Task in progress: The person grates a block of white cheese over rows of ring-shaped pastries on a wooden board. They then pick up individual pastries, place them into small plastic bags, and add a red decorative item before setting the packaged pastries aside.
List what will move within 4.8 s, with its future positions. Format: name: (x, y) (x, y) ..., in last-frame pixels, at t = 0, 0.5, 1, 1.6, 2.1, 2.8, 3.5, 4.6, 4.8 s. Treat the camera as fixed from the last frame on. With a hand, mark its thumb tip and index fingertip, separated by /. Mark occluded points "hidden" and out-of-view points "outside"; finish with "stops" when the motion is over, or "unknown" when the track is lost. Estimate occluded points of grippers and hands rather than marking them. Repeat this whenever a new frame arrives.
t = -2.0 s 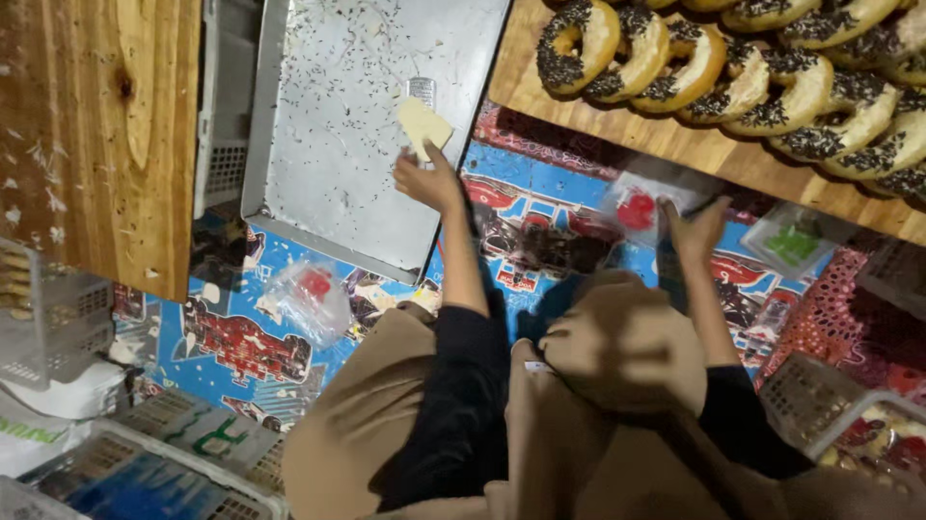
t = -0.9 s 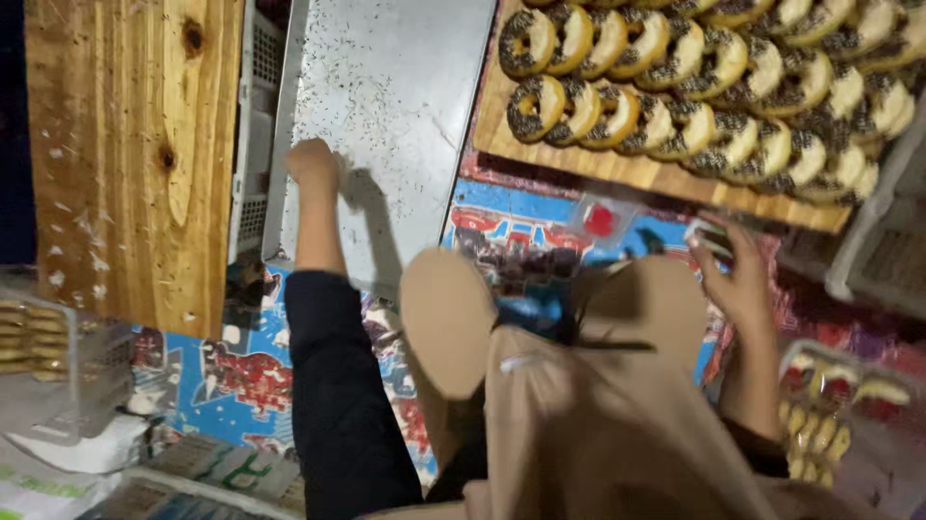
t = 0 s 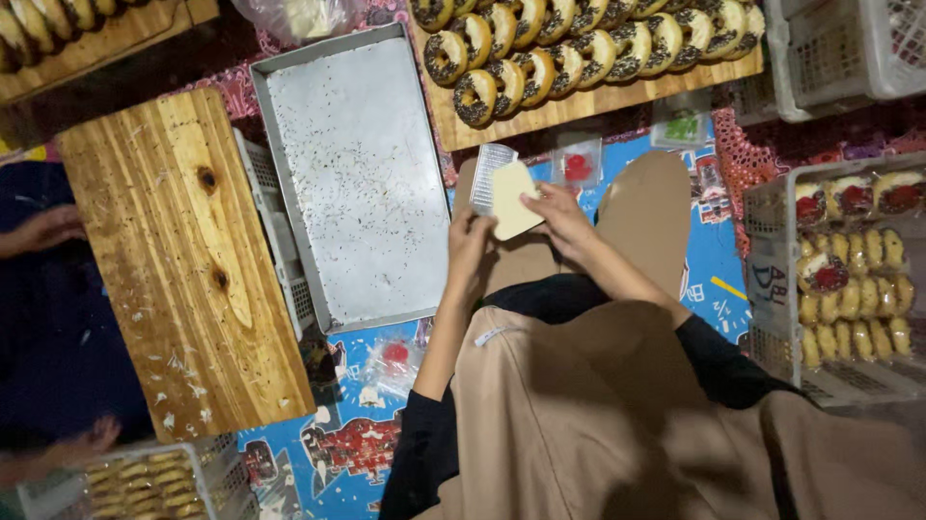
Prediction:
block of white cheese: (514, 199) (510, 161) (535, 135) (501, 100) (491, 95) (489, 87) (528, 65) (498, 97) (495, 94)
small metal hand grater: (489, 173) (374, 278) (470, 150) (497, 121) (491, 116) (488, 111) (527, 168) (497, 118) (494, 117)
left hand: (489, 215)/(489, 218) (369, 271)/(365, 286) (474, 174)/(489, 186) (506, 141)/(528, 133) (499, 123)/(528, 120) (500, 111)/(515, 117) (524, 185)/(540, 208) (525, 138)/(531, 141) (519, 137)/(526, 137)
right hand: (525, 196)/(518, 187) (516, 160)/(490, 162) (525, 142)/(540, 106) (498, 119)/(505, 74) (490, 118)/(487, 66) (488, 104)/(481, 56) (510, 65)/(523, 33) (494, 120)/(493, 74) (494, 110)/(488, 61)

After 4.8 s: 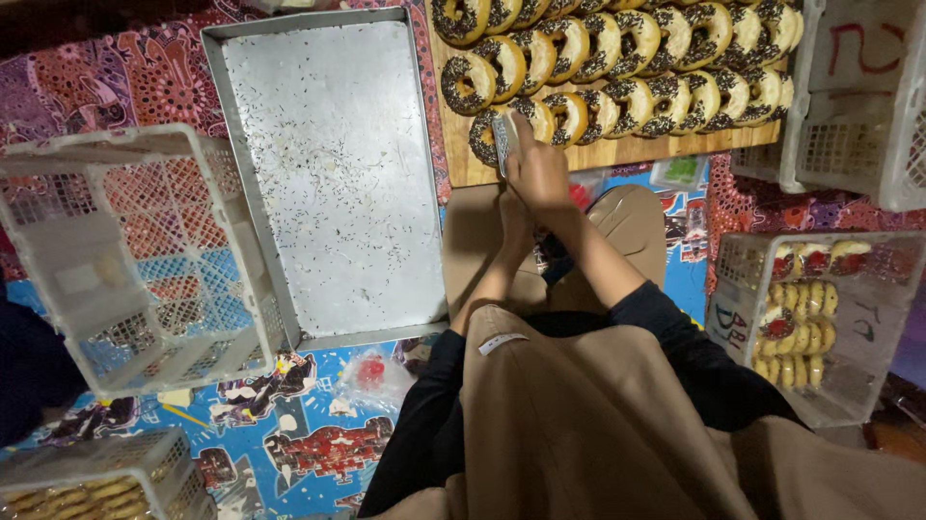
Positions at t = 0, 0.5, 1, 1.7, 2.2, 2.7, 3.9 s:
block of white cheese: (514, 133) (526, 125) (549, 133) (538, 117) (598, 131) (577, 121) (653, 119)
small metal hand grater: (501, 144) (538, 224) (529, 136) (529, 168) (561, 177) (553, 128) (592, 146)
left hand: (527, 173)/(530, 168) (540, 253)/(553, 260) (526, 158)/(564, 164) (534, 184)/(564, 203) (564, 204)/(575, 216) (564, 147)/(577, 143) (587, 176)/(603, 188)
right hand: (509, 149)/(511, 96) (515, 127)/(529, 80) (541, 149)/(553, 103) (537, 121)/(539, 73) (588, 134)/(614, 99) (568, 133)/(579, 92) (644, 115)/(669, 83)

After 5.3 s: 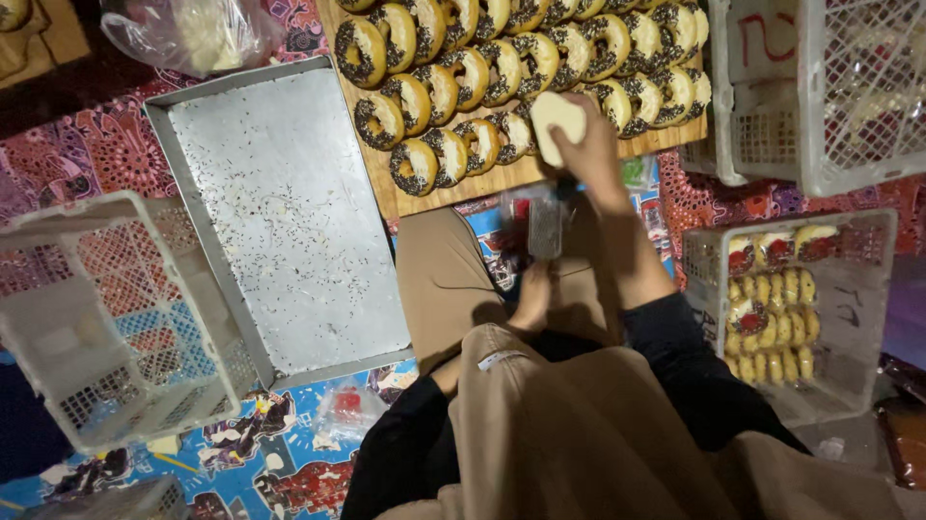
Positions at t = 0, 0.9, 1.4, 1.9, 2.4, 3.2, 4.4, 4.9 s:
block of white cheese: (556, 124) (552, 127) (557, 115) (535, 143) (524, 121) (597, 126) (624, 120) (648, 151)
small metal hand grater: (544, 227) (535, 139) (559, 204) (513, 150) (508, 146) (575, 127) (593, 125) (570, 189)
left hand: (547, 248)/(559, 266) (552, 155)/(568, 165) (557, 222)/(573, 240) (523, 172)/(548, 190) (524, 168)/(546, 188) (569, 143)/(595, 172) (586, 148)/(613, 171) (559, 212)/(574, 235)
right hand: (545, 120)/(558, 87) (549, 128)/(546, 95) (549, 106)/(560, 71) (530, 150)/(535, 118) (510, 125)/(510, 88) (590, 130)/(604, 99) (619, 127)/(633, 96) (661, 150)/(653, 125)

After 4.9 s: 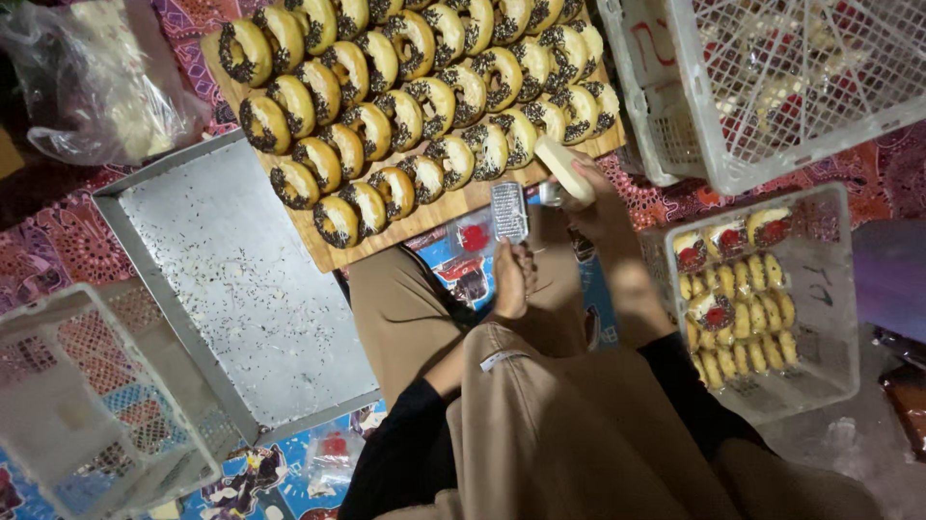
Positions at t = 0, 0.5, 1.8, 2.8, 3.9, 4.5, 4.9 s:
block of white cheese: (564, 169) (557, 167) (521, 127) (560, 135) (594, 120) (589, 100) (643, 123)
small metal hand grater: (508, 211) (519, 171) (537, 195) (541, 138) (571, 120) (591, 183) (607, 136)
left hand: (501, 235)/(519, 255) (514, 190)/(535, 215) (535, 210)/(556, 232) (545, 158)/(573, 148) (562, 138)/(600, 131) (578, 201)/(599, 225) (592, 144)/(629, 162)
right hand: (574, 167)/(565, 143) (547, 170)/(569, 141) (514, 127)/(527, 88) (552, 140)/(562, 116) (581, 118)/(597, 92) (573, 86)/(602, 44) (628, 110)/(667, 77)

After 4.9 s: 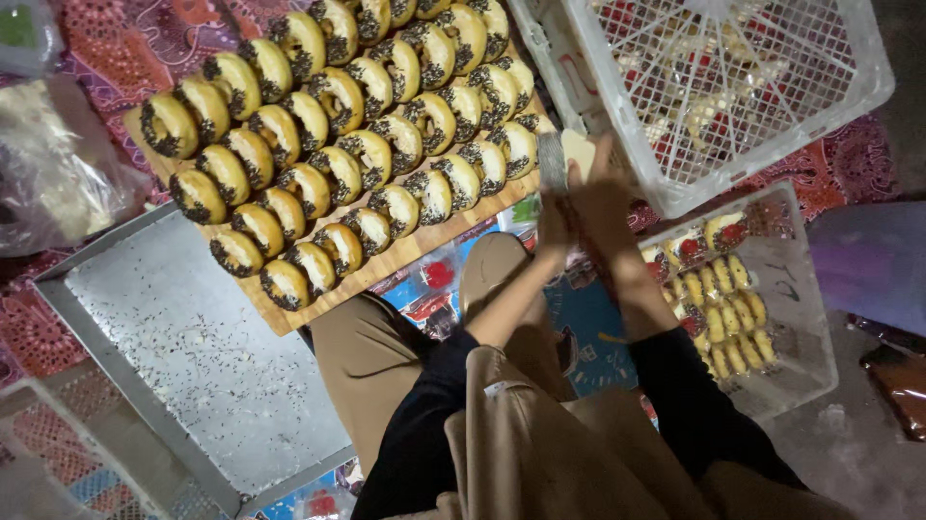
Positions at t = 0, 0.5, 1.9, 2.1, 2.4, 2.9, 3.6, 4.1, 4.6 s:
block of white cheese: (577, 155) (556, 138) (488, 228) (356, 238) (261, 243) (271, 245) (252, 233) (235, 230) (284, 211)
small metal hand grater: (551, 163) (535, 146) (202, 364) (242, 262) (283, 244) (293, 232) (276, 222) (280, 235) (327, 240)
left hand: (538, 173)/(576, 187) (539, 153)/(566, 159) (216, 380)/(219, 362) (264, 292)/(281, 289) (301, 256)/(321, 258) (290, 259)/(317, 230) (277, 248)/(306, 218) (297, 261)/(326, 240) (325, 268)/(360, 265)
right hand: (561, 143)/(593, 108) (537, 126)/(557, 99) (482, 226)/(480, 213) (342, 247)/(353, 212) (263, 254)/(258, 221) (270, 270)/(267, 232) (254, 253)/(247, 219) (239, 239)/(214, 199) (272, 213)/(264, 178)

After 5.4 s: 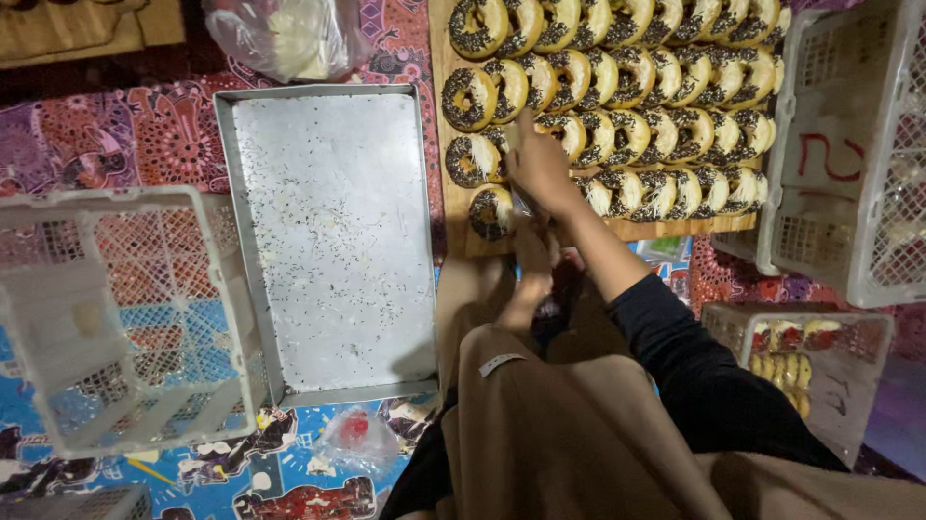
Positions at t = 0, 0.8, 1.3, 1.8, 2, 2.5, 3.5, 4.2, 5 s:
block of white cheese: (515, 140) (598, 178) (551, 152) (544, 150) (543, 136) (606, 139) (600, 126) (597, 140) (642, 145)
small metal hand grater: (517, 195) (383, 244) (530, 153) (529, 150) (526, 152) (572, 176) (581, 207) (574, 143) (606, 155)
left hand: (522, 207)/(546, 227) (407, 273)/(402, 265) (526, 178)/(557, 166) (526, 174)/(557, 164) (534, 178)/(560, 190) (556, 202)/(582, 223) (560, 233)/(587, 231) (569, 168)/(594, 167) (590, 165)/(614, 196)
right hand: (509, 149)/(519, 114) (586, 176)/(614, 147) (543, 161)/(562, 132) (536, 156)/(556, 123) (541, 134)/(554, 95) (589, 133)/(621, 93) (587, 126)/(606, 88) (591, 141)/(608, 115) (639, 147)/(653, 121)

